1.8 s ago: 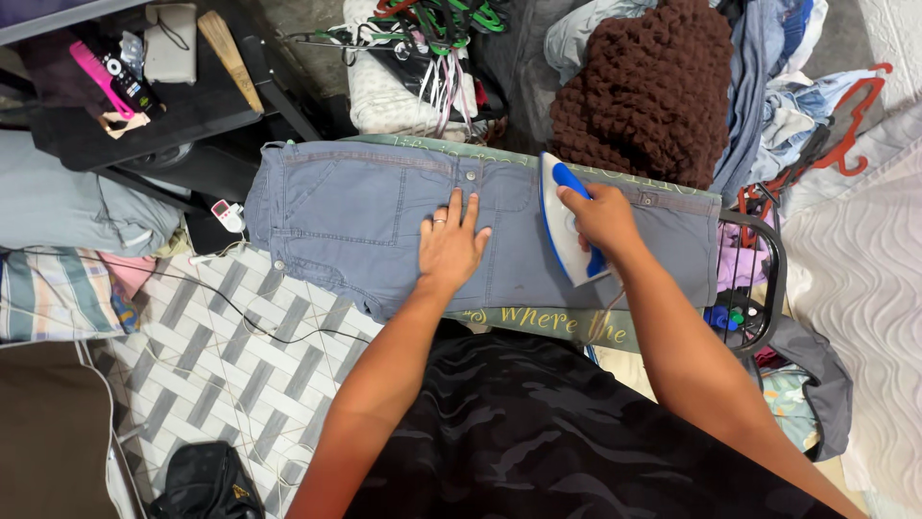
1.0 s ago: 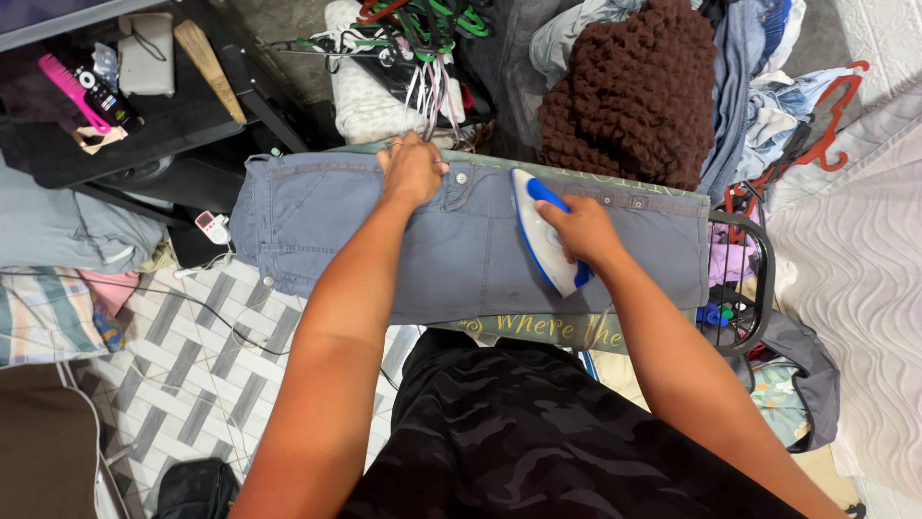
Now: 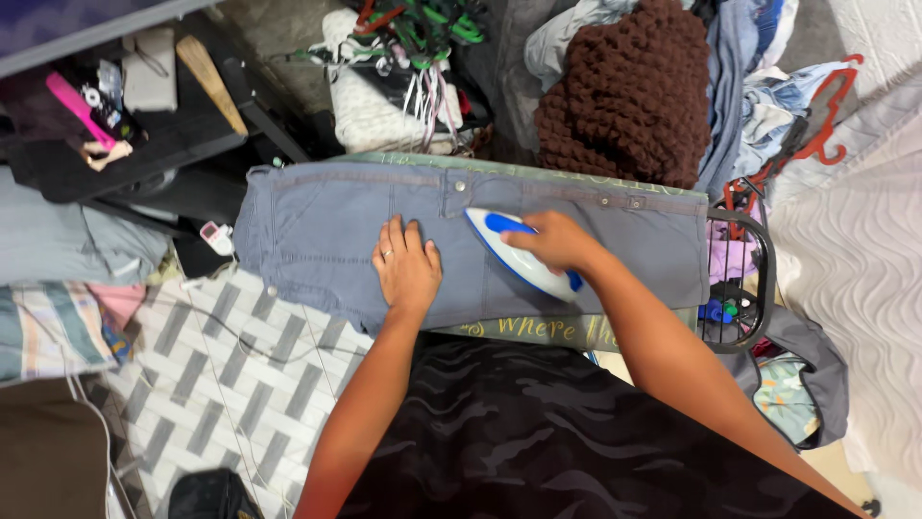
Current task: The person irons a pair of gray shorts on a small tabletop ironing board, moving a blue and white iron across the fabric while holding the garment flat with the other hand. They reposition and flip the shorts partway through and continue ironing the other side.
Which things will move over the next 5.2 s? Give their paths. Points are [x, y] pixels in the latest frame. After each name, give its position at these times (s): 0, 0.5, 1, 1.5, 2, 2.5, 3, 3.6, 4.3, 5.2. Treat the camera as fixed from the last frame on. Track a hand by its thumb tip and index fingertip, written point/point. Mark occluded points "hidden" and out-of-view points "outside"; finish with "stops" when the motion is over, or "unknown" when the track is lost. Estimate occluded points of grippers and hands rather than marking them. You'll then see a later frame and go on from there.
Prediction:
blue and white iron: [524, 254] [601, 254] [677, 287] [768, 289] [817, 342] [792, 319] [626, 296] [675, 309] [701, 337] [714, 349]
gray shorts: [467, 245] [467, 245] [467, 245] [467, 245] [511, 256] [550, 285] [550, 262] stops
left hand: [429, 245]/[411, 223] [512, 244]/[492, 205] [515, 245]/[497, 207] [592, 296]/[596, 260] [697, 333]/[702, 325] [692, 356]/[691, 344] [552, 290]/[530, 256] [549, 286]/[528, 251] [679, 247]/[684, 237] [697, 233]/[693, 227]
right hand: [503, 240]/[522, 251] [603, 224]/[607, 247] [668, 267]/[677, 277] [763, 271]/[765, 276] [821, 320]/[818, 338] [796, 305]/[787, 309] [626, 288]/[624, 274] [678, 297]/[678, 289] [705, 332]/[704, 315] [723, 339]/[725, 327]

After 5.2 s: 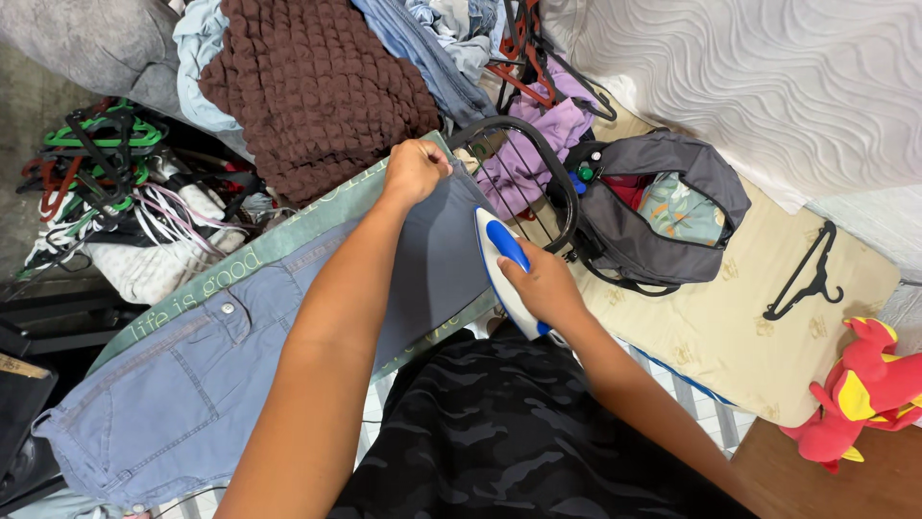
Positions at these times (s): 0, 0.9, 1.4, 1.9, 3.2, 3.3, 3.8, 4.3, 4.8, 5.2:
blue and white iron: [510, 272] [498, 272] [484, 258] [488, 238] [478, 254] [495, 243] [448, 248] [488, 245] [468, 241] [471, 240]
left hand: [449, 169]/[443, 167] [426, 188]/[418, 175] [431, 175]/[425, 170] [429, 177]/[425, 173] [381, 194]/[373, 198] [379, 194]/[371, 198] [402, 270]/[384, 248] stops
right hand: [503, 263]/[511, 242] [481, 272]/[483, 248] [467, 250]/[473, 233] [479, 222]/[488, 220] [463, 244]/[470, 225] [486, 229]/[495, 216] [434, 238]/[445, 218] [476, 235]/[483, 226] [462, 234]/[471, 211] [457, 221]/[465, 207]

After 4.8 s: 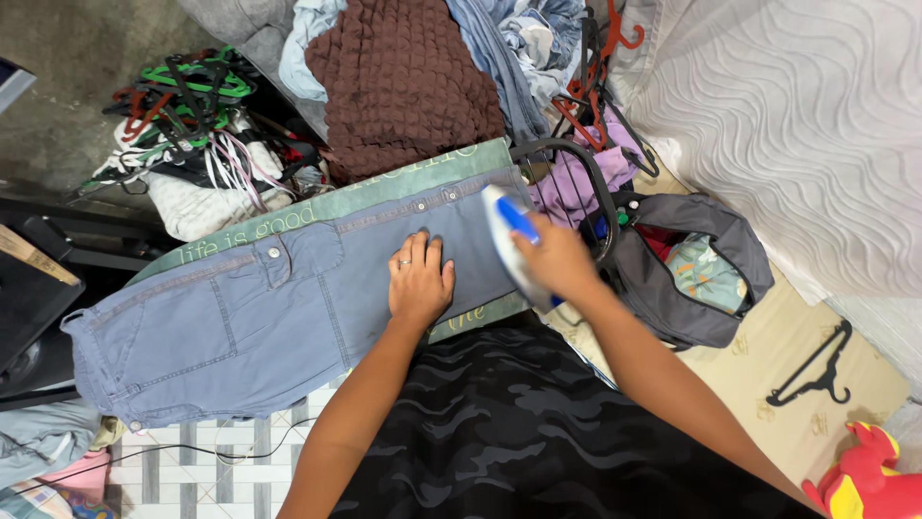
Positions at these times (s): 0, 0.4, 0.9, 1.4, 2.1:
blue and white iron: [519, 247] [522, 246] [542, 248] [515, 221] [602, 199]
left hand: [451, 264]/[438, 239] [451, 265]/[436, 238] [451, 266]/[437, 239] [452, 266]/[441, 244] [456, 286]/[442, 257]
right hand: [516, 239]/[526, 220] [513, 226]/[521, 215] [536, 235]/[545, 227] [520, 227]/[506, 211] [591, 197]/[579, 177]

